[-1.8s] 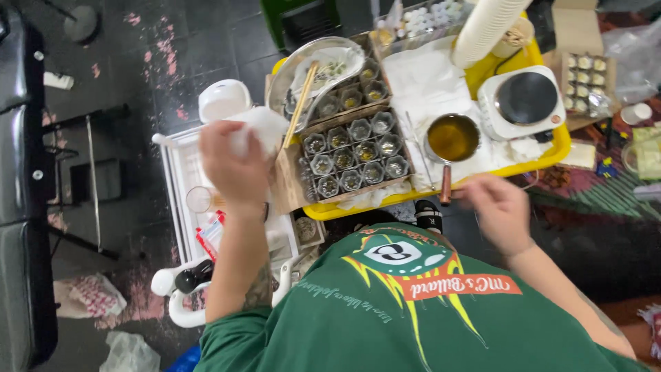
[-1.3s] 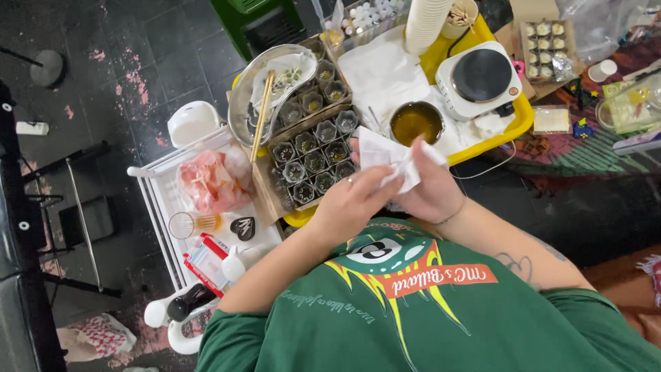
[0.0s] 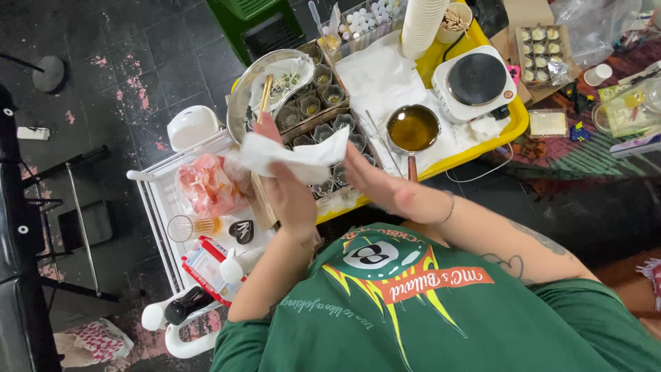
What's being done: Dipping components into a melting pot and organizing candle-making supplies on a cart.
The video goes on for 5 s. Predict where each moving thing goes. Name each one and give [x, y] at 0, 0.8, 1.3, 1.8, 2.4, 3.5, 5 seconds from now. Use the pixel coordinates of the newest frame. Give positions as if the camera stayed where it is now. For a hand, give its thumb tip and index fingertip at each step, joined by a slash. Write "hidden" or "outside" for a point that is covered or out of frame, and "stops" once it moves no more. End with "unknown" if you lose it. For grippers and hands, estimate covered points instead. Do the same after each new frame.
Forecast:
small metal pot with wooden handle: [413, 129] [413, 129] [413, 129] [413, 129] [402, 140] stops
white paper tissue: [294, 155] [380, 184] [406, 157] [468, 159] [487, 175] [480, 178] [483, 179]
thin metal stirring rod: [383, 143] [383, 143] [383, 143] [383, 143] [383, 143] [383, 143] [356, 144]
left hand: [279, 163]/[271, 126] [390, 179]/[381, 128] [397, 138]/[395, 99] [426, 165]/[398, 138] [402, 183]/[392, 192] [388, 195]/[384, 192] [367, 176]/[363, 184]
right hand: [404, 187]/[335, 161] [398, 225]/[407, 143] [461, 171]/[452, 134] [480, 138]/[463, 134] [492, 169]/[482, 172] [483, 172]/[474, 178] [485, 174]/[478, 179]

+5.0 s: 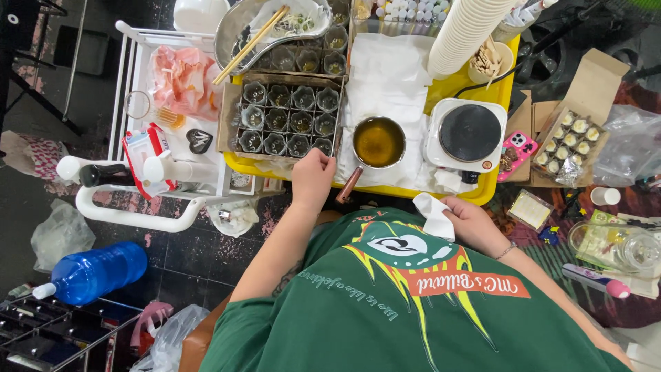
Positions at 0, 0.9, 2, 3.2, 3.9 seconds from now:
left hand: [334, 159]/[326, 165] [341, 161]/[326, 161] [333, 173]/[328, 175] [333, 168]/[327, 165] [335, 152]/[327, 156]

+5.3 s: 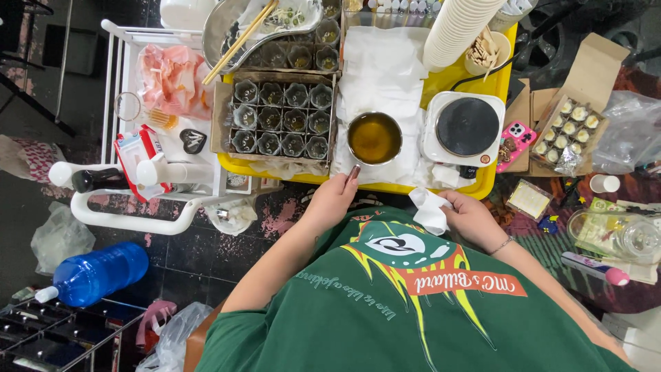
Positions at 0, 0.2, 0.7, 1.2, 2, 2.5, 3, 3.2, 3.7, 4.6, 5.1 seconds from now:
small metal pot with wooden handle: [374, 138] [371, 134] [361, 125] [359, 125] [374, 123] stops
white paper tissue: [430, 210] [430, 210] [428, 209] [426, 208] [427, 187] [393, 172] [396, 206] [384, 197] [415, 170] [347, 160] [365, 164]
white spray bottle: [170, 173] [170, 173] [170, 173] [170, 173] [170, 173] [170, 173] [170, 173] [170, 173] [170, 173] [170, 173] [185, 168]
left hand: [356, 181]/[349, 187] [352, 178]/[347, 185] [347, 172]/[342, 178] [350, 171]/[347, 182] [342, 164]/[330, 152] [376, 167]/[377, 150] [336, 176]/[363, 180] [328, 175]/[356, 175] [384, 179]/[381, 138] [310, 173]/[309, 134] [197, 172]/[169, 154]
right hand: [439, 209]/[432, 207] [439, 209]/[432, 204] [437, 209]/[430, 205] [435, 208]/[428, 206] [453, 187]/[443, 167] [422, 178]/[417, 158] [450, 208]/[423, 194] [438, 222]/[411, 201] [424, 174]/[454, 171] [356, 165]/[378, 128] [372, 164]/[385, 145]

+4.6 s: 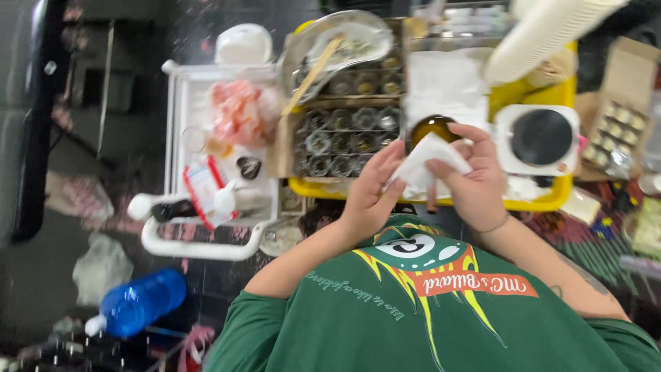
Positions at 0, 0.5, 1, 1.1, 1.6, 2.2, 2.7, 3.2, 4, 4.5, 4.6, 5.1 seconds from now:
white paper tissue: [429, 163] [420, 166] [502, 141] [527, 146] [490, 169] [481, 157] [479, 159] [475, 162] [468, 169] stops
white spray bottle: [238, 200] [246, 191] [217, 213] [222, 209] [447, 140] [558, 149] [570, 129] [532, 130] [501, 136] [496, 143] [500, 143] [492, 148]
left hand: [394, 180]/[388, 143] [253, 195]/[227, 180] [216, 219]/[168, 194] [217, 213]/[162, 184] [386, 152]/[324, 99] [488, 150]/[451, 104] [525, 136]/[511, 83] [512, 136]/[501, 96] [446, 153]/[395, 114] [410, 159]/[373, 134] [410, 158]/[374, 133] [420, 166]/[396, 136]
right hand: [434, 168]/[454, 129] [442, 166]/[453, 146] [508, 150]/[534, 124] [530, 154]/[559, 128] [472, 173]/[490, 159] [468, 166]/[461, 159] [449, 187]/[446, 172] [456, 195]/[452, 177] [467, 163]/[476, 147] [469, 168]/[477, 136] [471, 169]/[477, 139] [465, 175]/[473, 146]

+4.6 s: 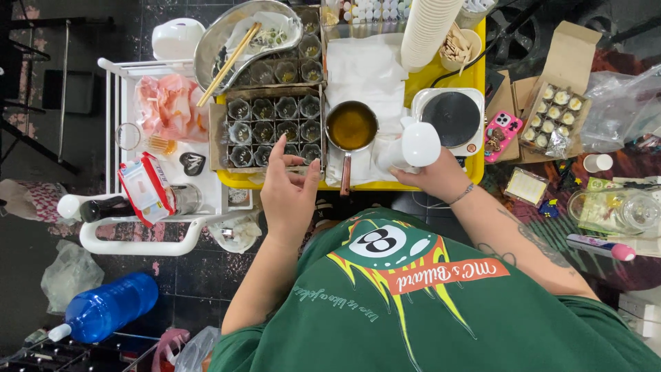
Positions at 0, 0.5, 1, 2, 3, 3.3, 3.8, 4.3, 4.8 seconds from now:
white paper tissue: hidden hidden hidden hidden [142, 107] [267, 160] [302, 222] [334, 210] [340, 220]
white spray bottle: [410, 148] [406, 152] [434, 167] stops
left hand: [318, 164]/[282, 138] [329, 171]/[307, 140] [240, 158]/[232, 145] [173, 106]/[167, 113] [143, 112]/[130, 100] [239, 156]/[228, 134] [290, 196]/[299, 164] [273, 193]/[276, 132] [301, 223]/[299, 207]
right hand: [392, 173]/[398, 142] [389, 179]/[399, 149] [420, 217]/[440, 207] [411, 216]/[421, 222] [398, 227]/[399, 227] [326, 217]/[335, 162] [361, 240]/[343, 174] [360, 214]/[406, 164] [359, 223]/[358, 203]

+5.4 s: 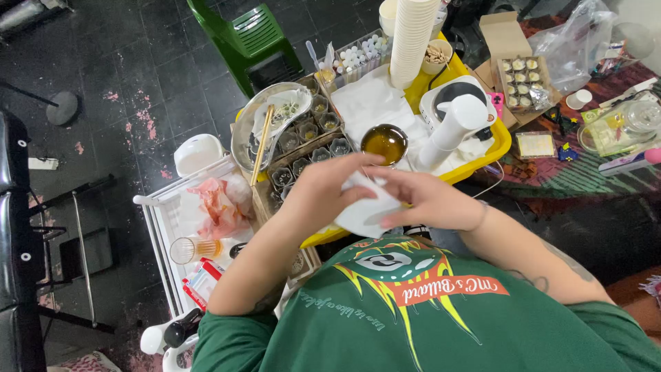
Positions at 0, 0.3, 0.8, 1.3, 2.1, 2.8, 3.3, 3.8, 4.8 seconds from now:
small metal pot with wooden handle: [384, 145] [384, 145] [384, 145] [384, 145] [384, 145] [384, 145] [348, 146] [348, 149] [370, 134]
white paper tissue: [367, 207] [384, 173] [381, 194] [395, 201] [524, 136] [505, 133] [492, 126] [495, 125] [492, 151]
left hand: [370, 192]/[374, 156] [361, 173]/[347, 151] [357, 197]/[359, 191] [366, 193]/[376, 190] [395, 13]/[395, 1] [366, 137]/[355, 140] [357, 196]/[352, 189] [335, 198]/[331, 189] [391, 20]/outside
right hand: [381, 220]/[368, 188] [390, 179]/[377, 171] [400, 194]/[384, 193] [409, 201]/[408, 195] [529, 136]/[528, 107] [506, 131]/[497, 112] [494, 123]/[487, 105] [496, 121]/[491, 105] [494, 146]/[491, 131]

